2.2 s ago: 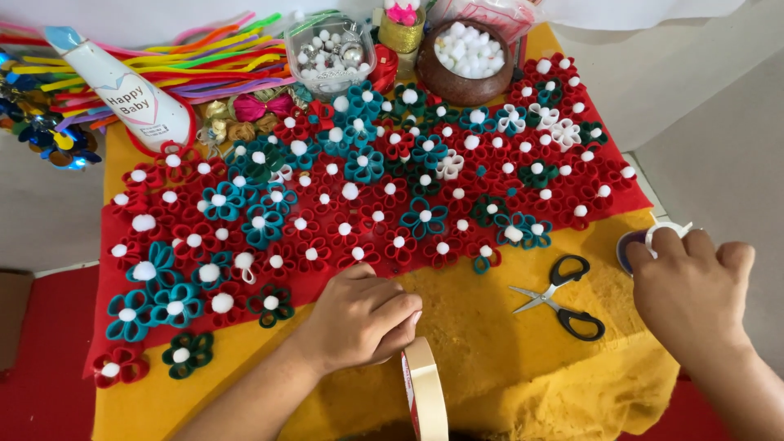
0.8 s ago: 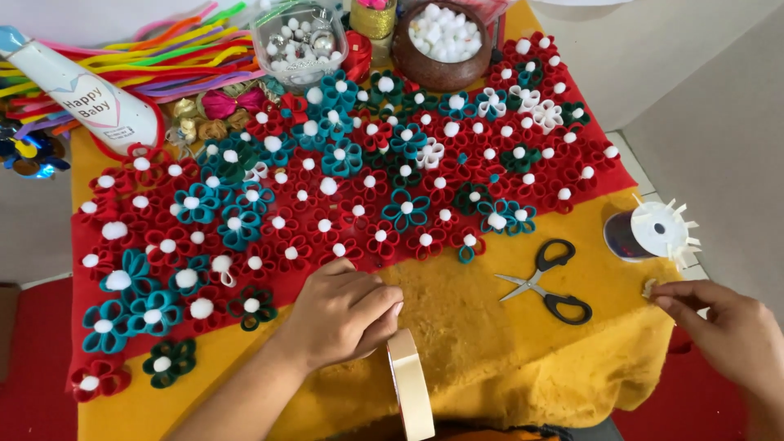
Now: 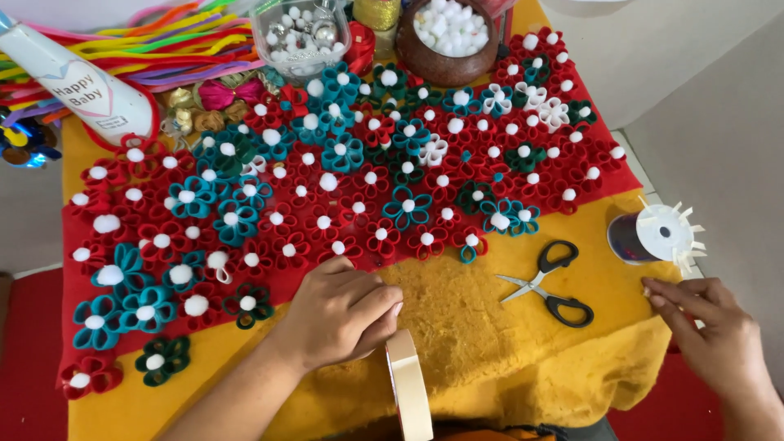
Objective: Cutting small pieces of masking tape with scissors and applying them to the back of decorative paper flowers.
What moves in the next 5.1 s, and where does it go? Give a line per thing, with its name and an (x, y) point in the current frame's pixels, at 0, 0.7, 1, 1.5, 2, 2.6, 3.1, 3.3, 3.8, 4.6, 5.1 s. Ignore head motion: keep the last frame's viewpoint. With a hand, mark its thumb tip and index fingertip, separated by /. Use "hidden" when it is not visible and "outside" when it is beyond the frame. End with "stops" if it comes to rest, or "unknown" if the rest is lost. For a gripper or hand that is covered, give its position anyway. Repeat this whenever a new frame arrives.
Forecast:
small piece of masking tape: hidden hidden (680, 257) (680, 252) (719, 255) (715, 269) (659, 291) (661, 290) (666, 297) stops
small strip of masking tape: hidden hidden hidden hidden hidden hidden hidden hidden hidden (698, 239) (706, 223)
right hand: (658, 307)/(654, 283) (664, 302)/(667, 294) (710, 284)/(720, 282) (677, 254)/(675, 271) (698, 256)/(714, 260) (728, 278)/(728, 284) (658, 294)/(665, 306) (657, 286)/(663, 298) (677, 274)/(688, 286) (708, 232)/(704, 241) (696, 228)/(721, 227)

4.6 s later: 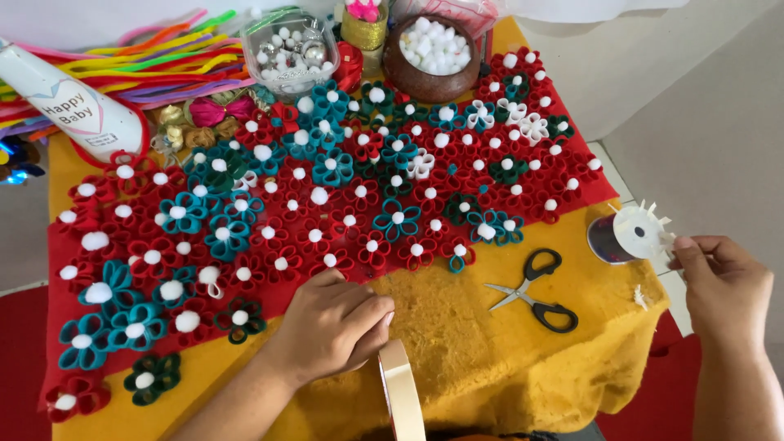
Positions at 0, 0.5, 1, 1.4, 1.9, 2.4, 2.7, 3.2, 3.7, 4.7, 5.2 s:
small strip of masking tape: (671, 244) (678, 229) (727, 226) (696, 233) (687, 255) (674, 261) (686, 267) (641, 293) (643, 292) hidden hidden
small strip of masking tape: hidden hidden (713, 237) (656, 254) (650, 295) (641, 294) (646, 293) hidden hidden hidden hidden
left hand: (382, 307)/(385, 311) (382, 306)/(385, 310) (385, 308)/(386, 308) (384, 309)/(386, 310) (385, 308)/(388, 313) (388, 311)/(389, 310) (389, 309)/(388, 307) (385, 309)/(385, 310) (385, 308)/(385, 311) (387, 307)/(381, 310) outside/(399, 329)
right hand: (680, 238)/(676, 246) (669, 234)/(692, 233) (704, 241)/(742, 236) (660, 252)/(703, 242) (673, 289)/(693, 259) (642, 291)/(676, 269) (672, 289)/(694, 274) (638, 286)/(678, 287) (694, 292)/(704, 290) (519, 323)/(510, 322) (402, 372)/(396, 359)

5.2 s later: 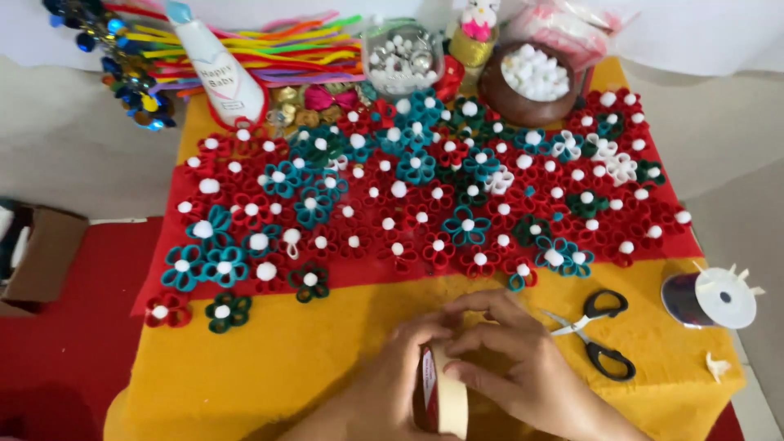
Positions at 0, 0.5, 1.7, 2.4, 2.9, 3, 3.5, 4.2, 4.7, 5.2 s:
roll of masking tape: (443, 392) (455, 405) (453, 373) (455, 369) (450, 363) stops
black-handled scissors: (589, 331) (589, 331) (594, 334) (576, 349) (545, 364) (546, 365) (543, 372) (534, 361) stops
left hand: (458, 440)/(451, 330) outside/(439, 379) (470, 434)/(459, 322) (470, 426)/(460, 333) (463, 405)/(457, 325) stops
right hand: (450, 369)/(445, 355) (456, 359)/(460, 366) (614, 366)/(611, 322) (583, 371)/(593, 342) (541, 390)/(571, 386) (535, 394)/(569, 385) (532, 398)/(572, 394) (526, 386)/(559, 382) (527, 383)/(563, 384) (530, 385)/(568, 389)

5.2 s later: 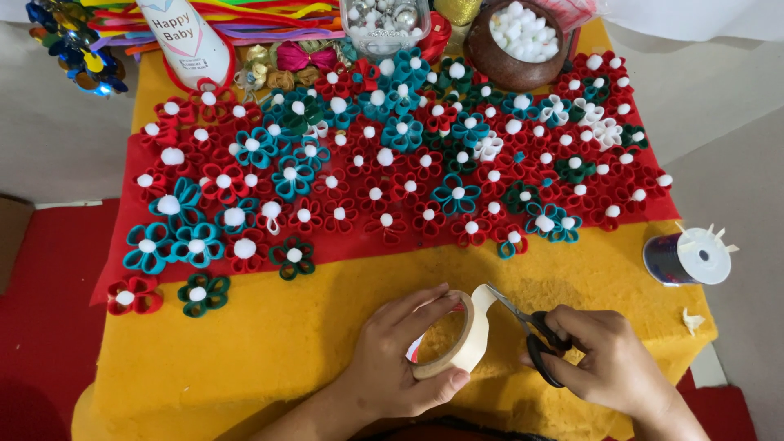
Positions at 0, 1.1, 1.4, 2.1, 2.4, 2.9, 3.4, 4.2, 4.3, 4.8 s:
roll of masking tape: (450, 336) (450, 336) (449, 337) (446, 338) (448, 340) (445, 342) (446, 341) (430, 329) (430, 336) (403, 340)
black-handled scissors: (534, 328) (537, 331) (537, 331) (538, 335) (529, 338) (525, 313) (527, 328) (600, 317) (603, 319) (559, 410)
left hand: (462, 373)/(456, 299) (463, 378)/(456, 301) (462, 378)/(456, 301) (458, 377)/(454, 302) (456, 378)/(456, 304) (454, 385)/(454, 305) (453, 384)/(455, 304) (414, 348)/(440, 321) (437, 380)/(415, 334) (437, 330)/(399, 268)
right hand: (526, 351)/(563, 353) (530, 350)/(562, 353) (531, 352)/(563, 352) (523, 367)/(566, 353) (522, 377)/(531, 316) (533, 337)/(547, 289) (526, 353)/(545, 298) (583, 346)/(613, 297) (586, 349)/(614, 296) (545, 424)/(559, 421)

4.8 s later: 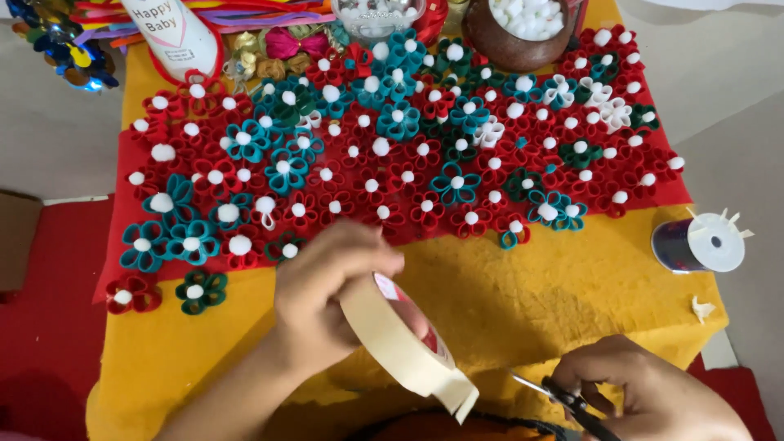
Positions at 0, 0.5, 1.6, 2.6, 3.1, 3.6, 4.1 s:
roll of masking tape: (399, 339) (402, 265) (401, 281) (402, 277) (405, 279) stops
black-handled scissors: (564, 402) (528, 384) (498, 318) stops
left hand: (434, 328)/(393, 265) (465, 232)/(408, 221) (456, 257)/(413, 232) (456, 257)/(413, 233) (459, 256)/(413, 232) stops
right hand: (548, 416)/(563, 412) (526, 432)/(543, 382) (524, 350)/(528, 308) (523, 352)/(530, 313) stops

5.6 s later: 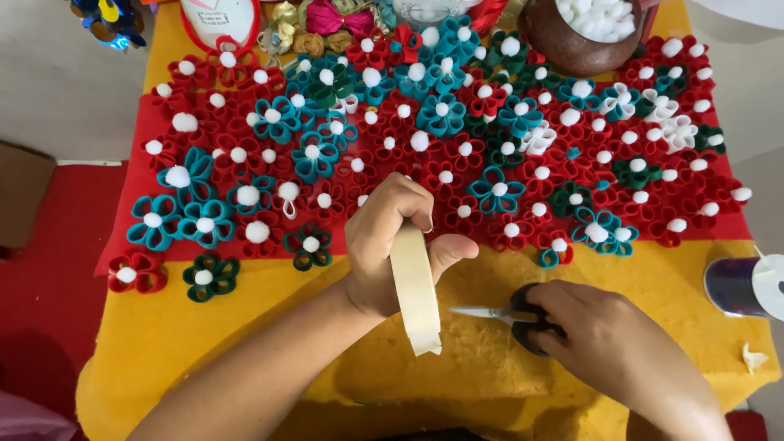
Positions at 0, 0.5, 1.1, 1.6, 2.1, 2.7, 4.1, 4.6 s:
black-handled scissors: (517, 317) (484, 328) stops
small snippet of masking tape: (428, 350) (442, 340) (440, 336) (448, 341) (450, 338) (596, 331) (779, 325) outside
left hand: (473, 249)/(421, 228) (477, 233)/(416, 225) (479, 232)/(414, 229) (469, 217)/(412, 226) (461, 217)/(411, 227) (457, 213)/(414, 224) (467, 223)/(423, 233) (466, 222)/(422, 231)
right hand: (533, 336)/(524, 307) (528, 341)/(504, 321) (460, 343)/(455, 331) (449, 361)/(463, 337) (462, 338)/(461, 339) (604, 343)/(610, 352) outside outside

